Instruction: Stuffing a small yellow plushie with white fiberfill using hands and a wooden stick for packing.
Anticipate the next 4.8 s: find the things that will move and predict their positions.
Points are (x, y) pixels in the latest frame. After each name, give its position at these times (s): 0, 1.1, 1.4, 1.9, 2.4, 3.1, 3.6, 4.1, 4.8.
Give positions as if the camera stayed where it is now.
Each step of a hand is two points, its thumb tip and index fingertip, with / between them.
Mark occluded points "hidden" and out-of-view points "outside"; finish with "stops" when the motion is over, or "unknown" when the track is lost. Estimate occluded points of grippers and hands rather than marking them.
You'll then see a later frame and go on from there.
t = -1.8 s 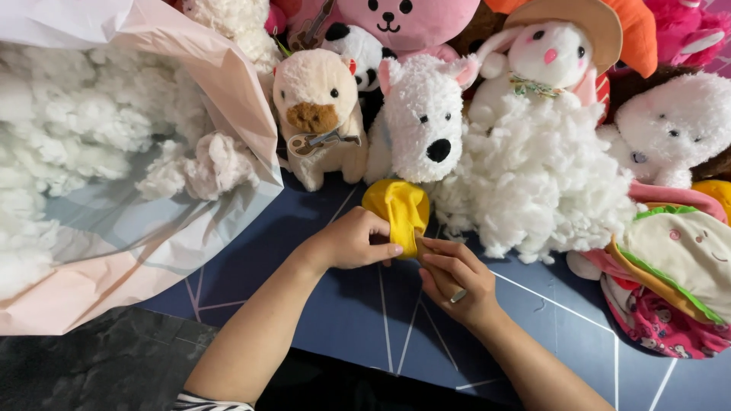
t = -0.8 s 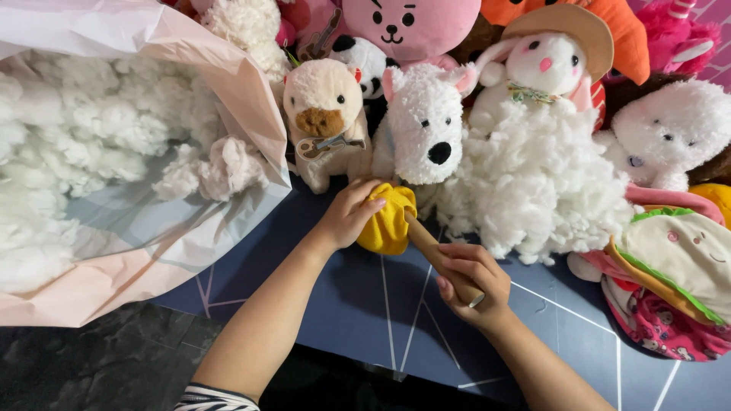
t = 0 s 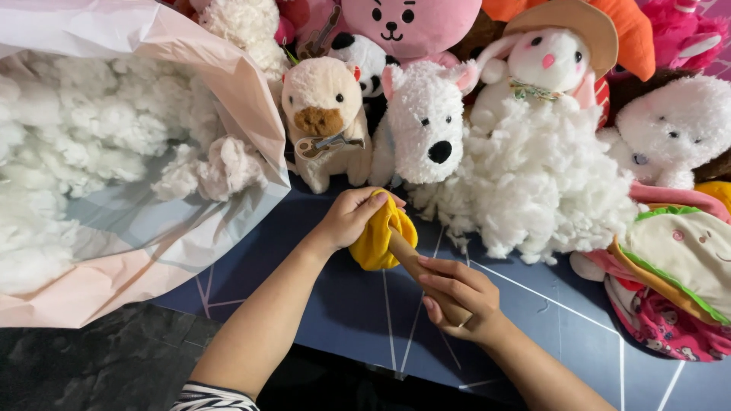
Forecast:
small yellow plushie: (382, 234) (381, 234) (388, 242) (384, 225) (391, 229) (391, 233) (403, 212) (398, 203) (396, 205)
wooden stick: (427, 277) (424, 279) (427, 285) (432, 280) (441, 272) (432, 271) (457, 264) (449, 260) (422, 260)
left hand: (386, 194)/(402, 207) (384, 194)/(402, 205) (395, 204)/(412, 214) (381, 189)/(395, 198) (404, 211)/(406, 194) (406, 216)/(408, 213) (388, 198)/(376, 210) (395, 207)/(365, 209) (375, 207)/(370, 215)
right hand: (426, 297)/(420, 281) (429, 303)/(422, 288) (422, 295)/(415, 284) (437, 308)/(433, 291) (440, 287)/(436, 278) (422, 272)/(417, 264) (455, 274)/(455, 269) (451, 289)/(455, 275) (420, 276)/(415, 267)

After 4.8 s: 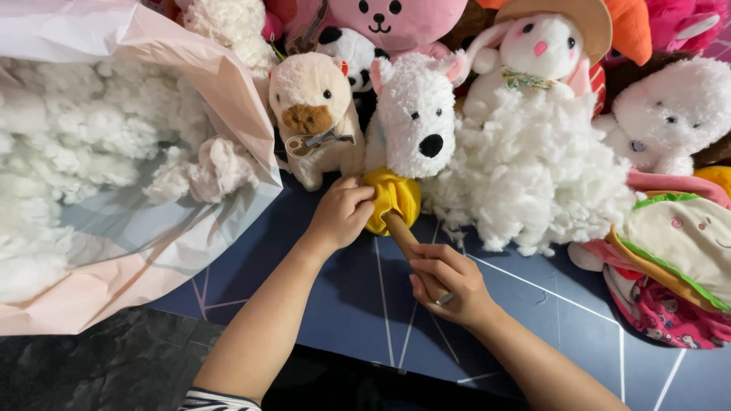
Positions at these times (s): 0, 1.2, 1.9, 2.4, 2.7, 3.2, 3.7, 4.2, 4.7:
small yellow plushie: (391, 201) (391, 205) (399, 221) (386, 201) stops
wooden stick: (416, 256) (439, 284) (417, 281) (383, 260) (383, 255) (397, 267) (564, 296) (582, 290) (589, 298)
left hand: (369, 203)/(364, 212) (361, 199)/(360, 209) (377, 224)/(392, 182) (365, 198)/(365, 176) (367, 212)/(371, 176) (356, 184)/(360, 171) (362, 183)/(365, 177) stops
right hand: (413, 272)/(408, 264) (464, 315)/(463, 298) (444, 293)/(442, 281) (417, 272)/(413, 256) (415, 271)/(409, 248) (437, 275)/(425, 261) (591, 329)/(593, 312) (582, 304)/(597, 291) (525, 243)/(542, 239)

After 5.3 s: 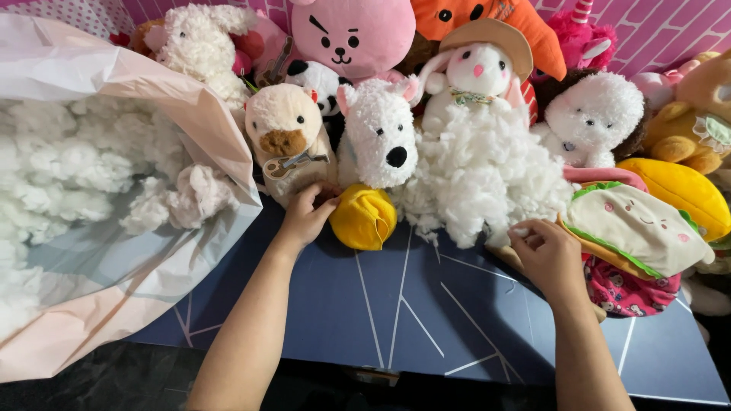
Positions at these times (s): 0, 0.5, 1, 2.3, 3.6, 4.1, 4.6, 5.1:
small yellow plushie: (363, 217) (363, 217) (363, 217) (378, 214) (375, 225) stops
small tuft of white fiberfill: hidden hidden (546, 228) (390, 229) (387, 226) (411, 210) (399, 208) (406, 229)
left hand: (342, 196)/(341, 192) (342, 196)/(342, 191) (339, 199)/(341, 193) (375, 233)/(364, 236) (358, 205)/(367, 193) (363, 210)/(370, 200) (350, 216)/(371, 195) (353, 215)/(370, 197)
right hand: (508, 238)/(514, 233) (484, 247)/(505, 227) (549, 230)/(559, 215) (393, 237)/(396, 240) (373, 258)/(379, 254) (383, 251)/(400, 248) (395, 251)/(394, 244) (402, 233)/(404, 235)

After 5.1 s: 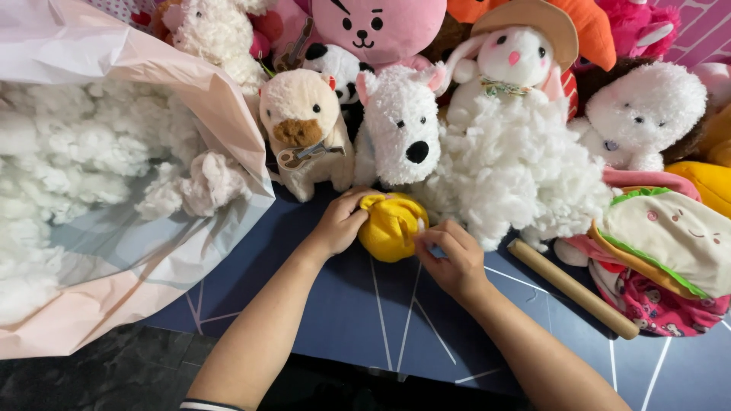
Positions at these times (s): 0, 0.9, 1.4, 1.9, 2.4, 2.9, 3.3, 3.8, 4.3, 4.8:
small yellow plushie: (393, 226) (387, 227) (395, 230) (370, 209) (377, 222) (375, 222) (376, 223) (376, 222) (377, 222) (382, 226)
larger tuft of white fiberfill: hidden hidden hidden hidden (567, 199) (605, 183) (649, 182) (585, 199) (630, 185) (618, 203)
left hand: (366, 211)/(386, 193) (375, 193)/(385, 200) (397, 215)/(409, 211) (346, 176)/(350, 198) (359, 187)/(372, 198) (359, 187)/(363, 206) (360, 187)/(368, 203) (360, 188)/(365, 205) (360, 187)/(369, 201) (365, 190)/(370, 208)
right hand: (416, 234)/(418, 237) (390, 260)/(397, 255) (379, 268)/(392, 242) (428, 266)/(430, 268) (540, 220)/(570, 172) (605, 180)/(620, 171) (670, 184)/(685, 179) (575, 214)/(585, 175) (643, 188)/(656, 174) (626, 207)/(657, 184)

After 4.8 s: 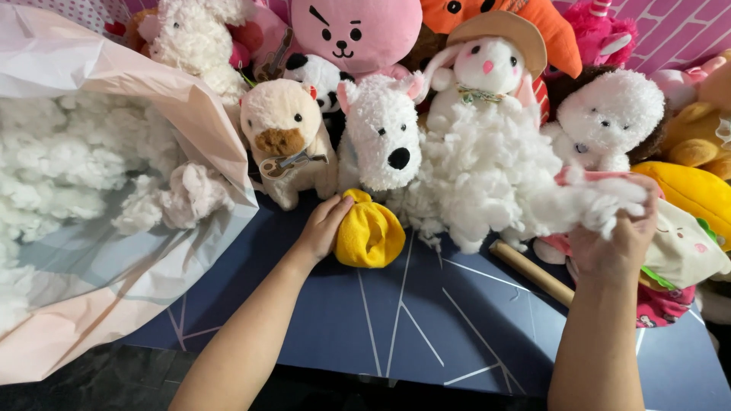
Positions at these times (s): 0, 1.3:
larger tuft of white fiberfill: (592, 203) (441, 261)
right hand: (600, 206)/(626, 184) (456, 254)/(454, 244)

